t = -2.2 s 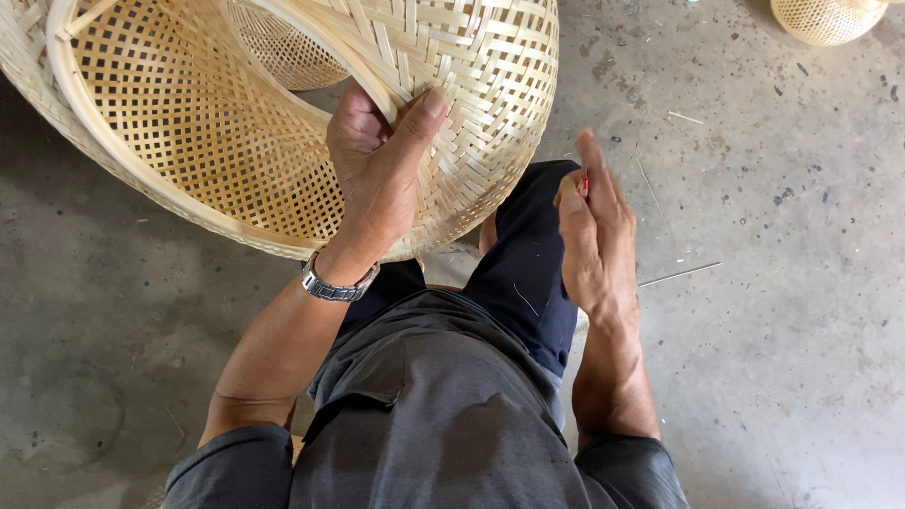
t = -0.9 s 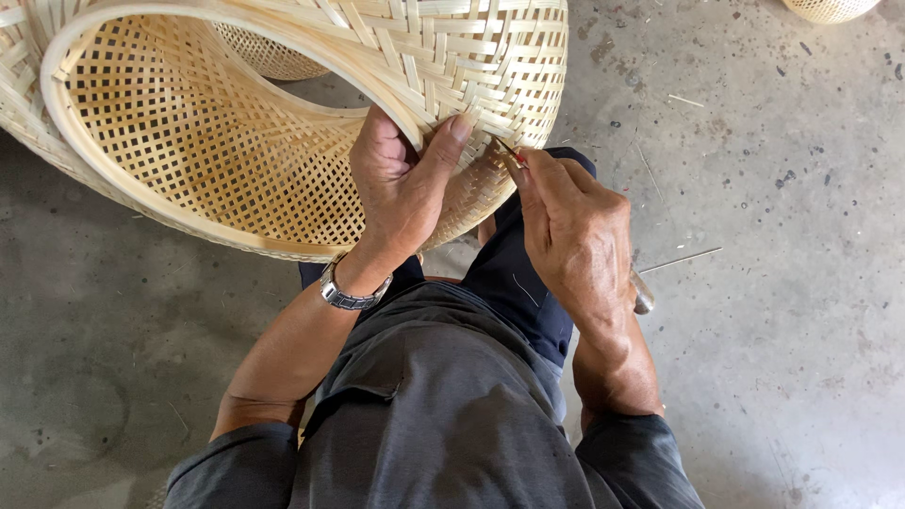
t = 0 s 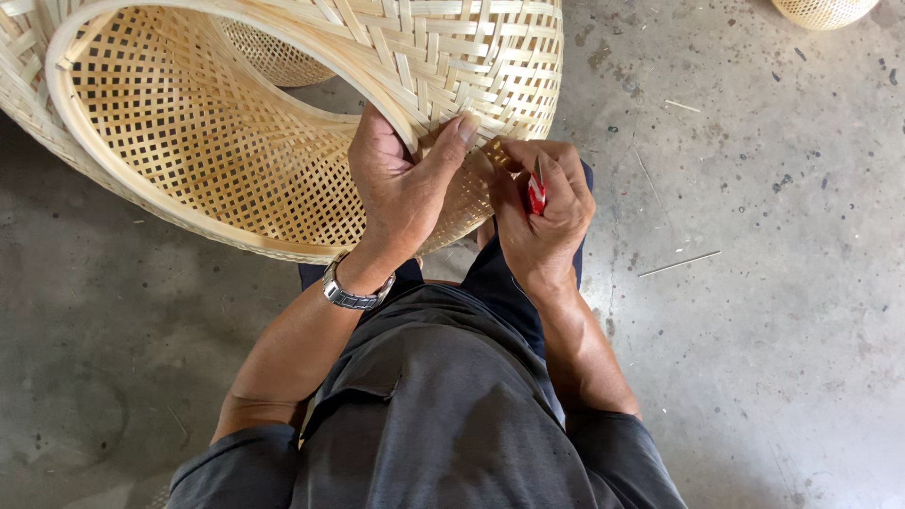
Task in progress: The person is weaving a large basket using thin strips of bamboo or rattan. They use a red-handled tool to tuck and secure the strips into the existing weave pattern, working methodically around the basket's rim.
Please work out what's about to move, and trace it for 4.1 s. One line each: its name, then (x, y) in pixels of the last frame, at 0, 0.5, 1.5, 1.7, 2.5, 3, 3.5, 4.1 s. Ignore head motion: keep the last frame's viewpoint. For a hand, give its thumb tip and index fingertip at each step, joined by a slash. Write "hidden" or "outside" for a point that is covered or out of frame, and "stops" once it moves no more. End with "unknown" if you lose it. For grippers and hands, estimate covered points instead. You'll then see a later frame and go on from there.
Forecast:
weaving knife with red-wrapped handle: (537, 201) (539, 194) (524, 197) (525, 194) (572, 180) (546, 205) (535, 190) (535, 191)
left hand: (463, 125)/(437, 101) (459, 128)/(433, 102) (440, 120)/(421, 95) (440, 119)/(418, 94) (414, 97)/(401, 80) (425, 92)/(402, 72) (436, 107)/(409, 77) (437, 111)/(410, 82)
right hand: (499, 171)/(506, 144) (503, 167)/(506, 147) (501, 184)/(490, 134) (501, 180)/(493, 129) (565, 162)/(543, 145) (526, 166)/(527, 127) (491, 151)/(498, 121) (491, 154)/(496, 123)

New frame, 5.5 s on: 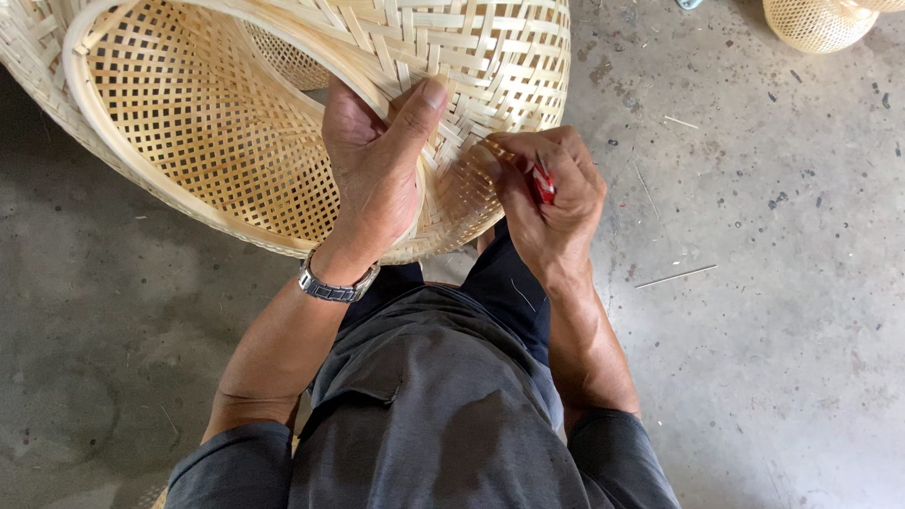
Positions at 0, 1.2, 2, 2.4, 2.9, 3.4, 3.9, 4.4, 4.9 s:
large woven bamboo basket: (304, 93) (313, 100) (310, 114) (306, 119) (302, 120) (302, 117) (304, 111) stops
weaving knife with red-wrapped handle: (544, 189) (548, 190) (547, 223) (546, 224) (541, 223) (537, 212) (535, 202) (532, 200) (520, 201)
left hand: (426, 102)/(407, 72) (464, 116)/(416, 63) (461, 139)/(415, 98) (462, 143)/(415, 103) (460, 144)/(414, 99) (458, 139)/(413, 95) (457, 141)/(418, 100) (455, 151)/(413, 97) (457, 150)/(420, 100)
right hand: (495, 157)/(505, 138) (488, 159)/(510, 146) (507, 192)/(518, 165) (510, 192)/(516, 163) (501, 184)/(517, 158) (501, 183)/(511, 155) (489, 186)/(499, 161) (498, 153)/(512, 127) (507, 161)/(511, 133)

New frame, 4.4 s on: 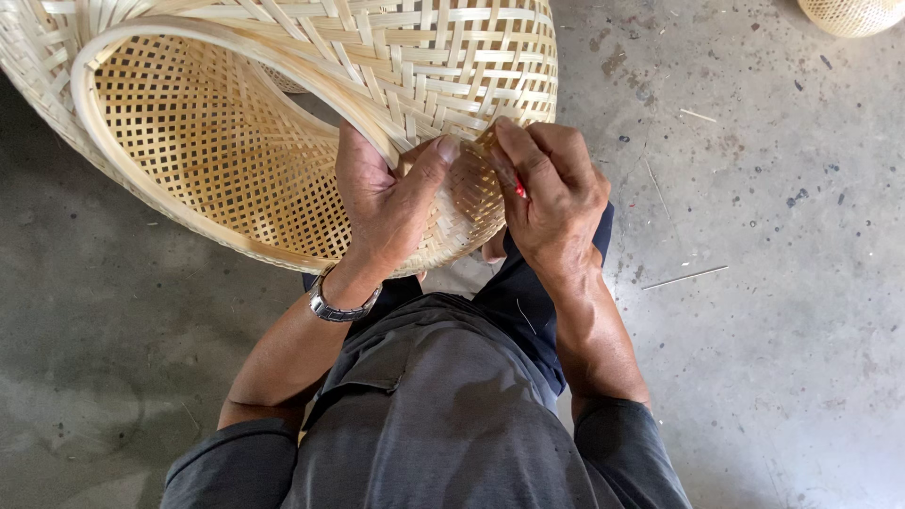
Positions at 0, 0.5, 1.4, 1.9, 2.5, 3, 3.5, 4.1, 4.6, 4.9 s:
large woven bamboo basket: (297, 107) (298, 107) (319, 96) (287, 90) (269, 89) (263, 89) (263, 87) (282, 78) (281, 67) (258, 87)
weaving knife with red-wrapped handle: (526, 198) (514, 199) (555, 187) (543, 173) (492, 221) (472, 223) (470, 220) (568, 159) (547, 178) (528, 186)
left hand: (446, 149)/(403, 95) (448, 148)/(411, 97) (391, 59)/(403, 37) (407, 103)/(369, 19) (418, 103)/(374, 45) (414, 106)/(371, 48) (411, 106)/(371, 50) (313, 63)/(341, 32) (362, 13)/outside (355, 57)/(340, 8)
right hand: (492, 150)/(504, 124) (501, 158)/(503, 129) (531, 136)/(554, 98) (510, 127)/(527, 86) (454, 201)/(469, 119) (434, 209)/(460, 116) (432, 207)/(456, 116) (517, 147)/(563, 67) (496, 157)/(536, 92) (476, 168)/(508, 103)

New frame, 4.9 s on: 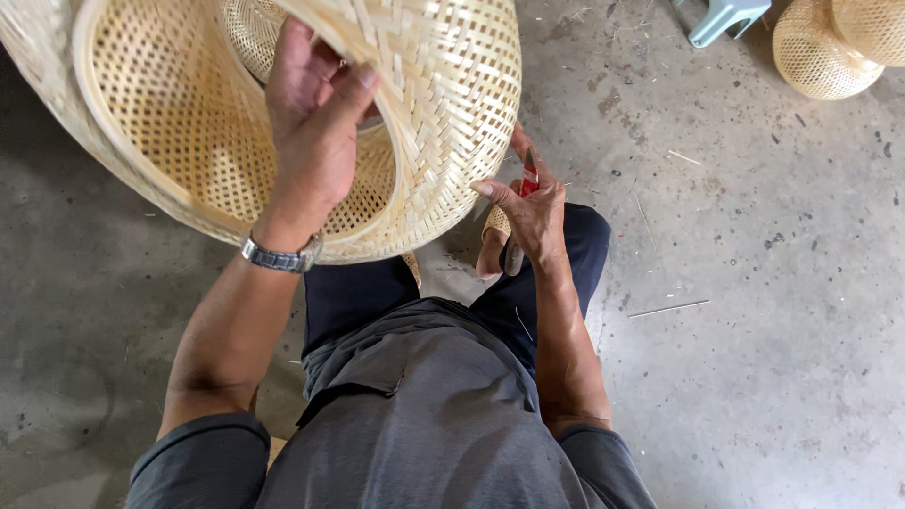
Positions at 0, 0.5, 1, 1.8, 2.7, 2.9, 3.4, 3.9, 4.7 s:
large woven bamboo basket: (276, 91) (276, 94) (279, 99) (289, 105) (290, 102) (289, 102) (291, 104) (285, 101) (295, 98)
weaving knife with red-wrapped handle: (523, 205) (539, 214) (519, 223) (511, 221) (517, 218) (511, 205) (509, 203) (545, 202) (514, 199)
left hand: (372, 70)/(362, 25) (414, 112)/(381, 65) (423, 120)/(401, 90) (443, 137)/(423, 112) (445, 139)/(420, 108) (446, 145)/(423, 109) (443, 146)/(420, 113) (386, 116)/(392, 105) (426, 121)/(417, 101)
right hand: (474, 185)/(508, 126) (538, 167)/(533, 155) (491, 197)/(491, 161) (480, 187)/(484, 176) (484, 190)/(495, 168) (481, 183)/(482, 159) (473, 178)/(477, 163) (504, 170)/(552, 131) (475, 179)/(488, 140)

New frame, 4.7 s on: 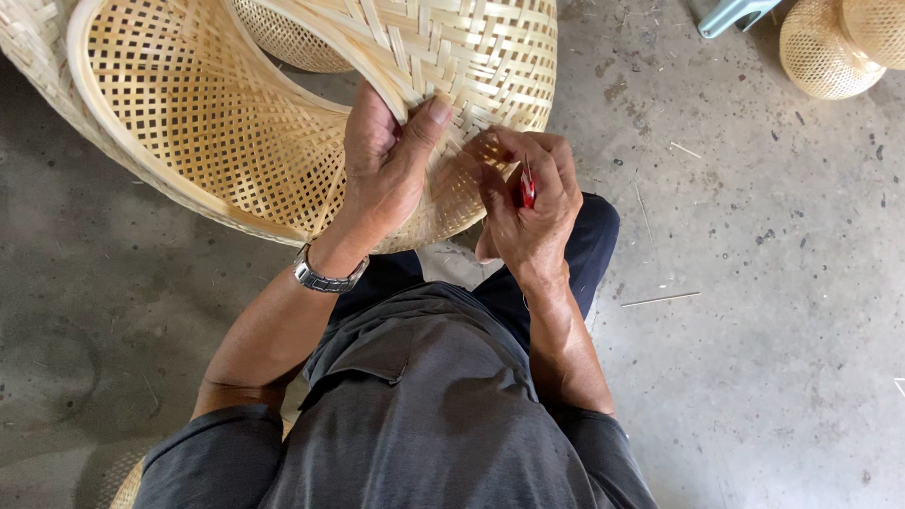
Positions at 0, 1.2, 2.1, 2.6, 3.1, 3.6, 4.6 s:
weaving knife with red-wrapped handle: (527, 195) (526, 217) (531, 213) (534, 213) (536, 213) (528, 188) (541, 215)
left hand: (439, 110)/(430, 87) (451, 117)/(422, 84) (460, 128)/(435, 96) (459, 125)/(437, 96) (464, 129)/(434, 92) (463, 130)/(434, 92) (424, 97)/(419, 80)
right hand: (487, 173)/(504, 132) (504, 197)/(515, 154) (502, 182)/(497, 164) (499, 179)/(509, 151) (503, 186)/(520, 160) (491, 177)/(494, 147) (513, 188)/(502, 185)

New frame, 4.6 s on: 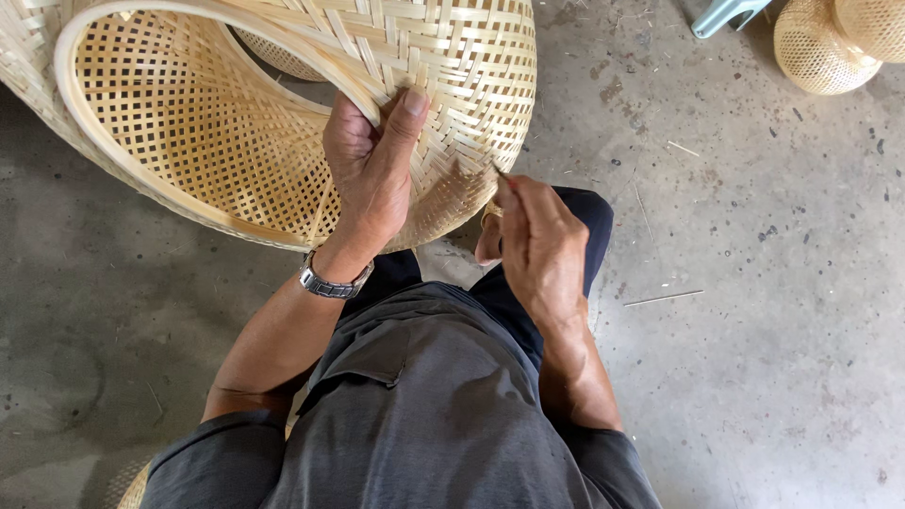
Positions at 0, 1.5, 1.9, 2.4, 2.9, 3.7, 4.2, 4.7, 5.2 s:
weaving knife with red-wrapped handle: (534, 219) (528, 214) (529, 215) (525, 208) (537, 214) (522, 198) (522, 201) (513, 201) (537, 218)
left hand: (415, 105)/(411, 88) (434, 117)/(412, 90) (428, 118)/(411, 97) (432, 117)/(423, 105) (435, 120)/(425, 111) (417, 113)/(422, 123) (413, 112)/(418, 118) (416, 118)/(420, 121) (417, 114)/(419, 126)
right hand: (506, 193)/(495, 190) (494, 178)/(500, 156) (495, 182)/(498, 160) (483, 171)/(492, 144) (495, 165)/(500, 149) (495, 174)/(496, 145) (492, 176)/(492, 144) (482, 173)/(481, 142) (523, 184)/(522, 163)

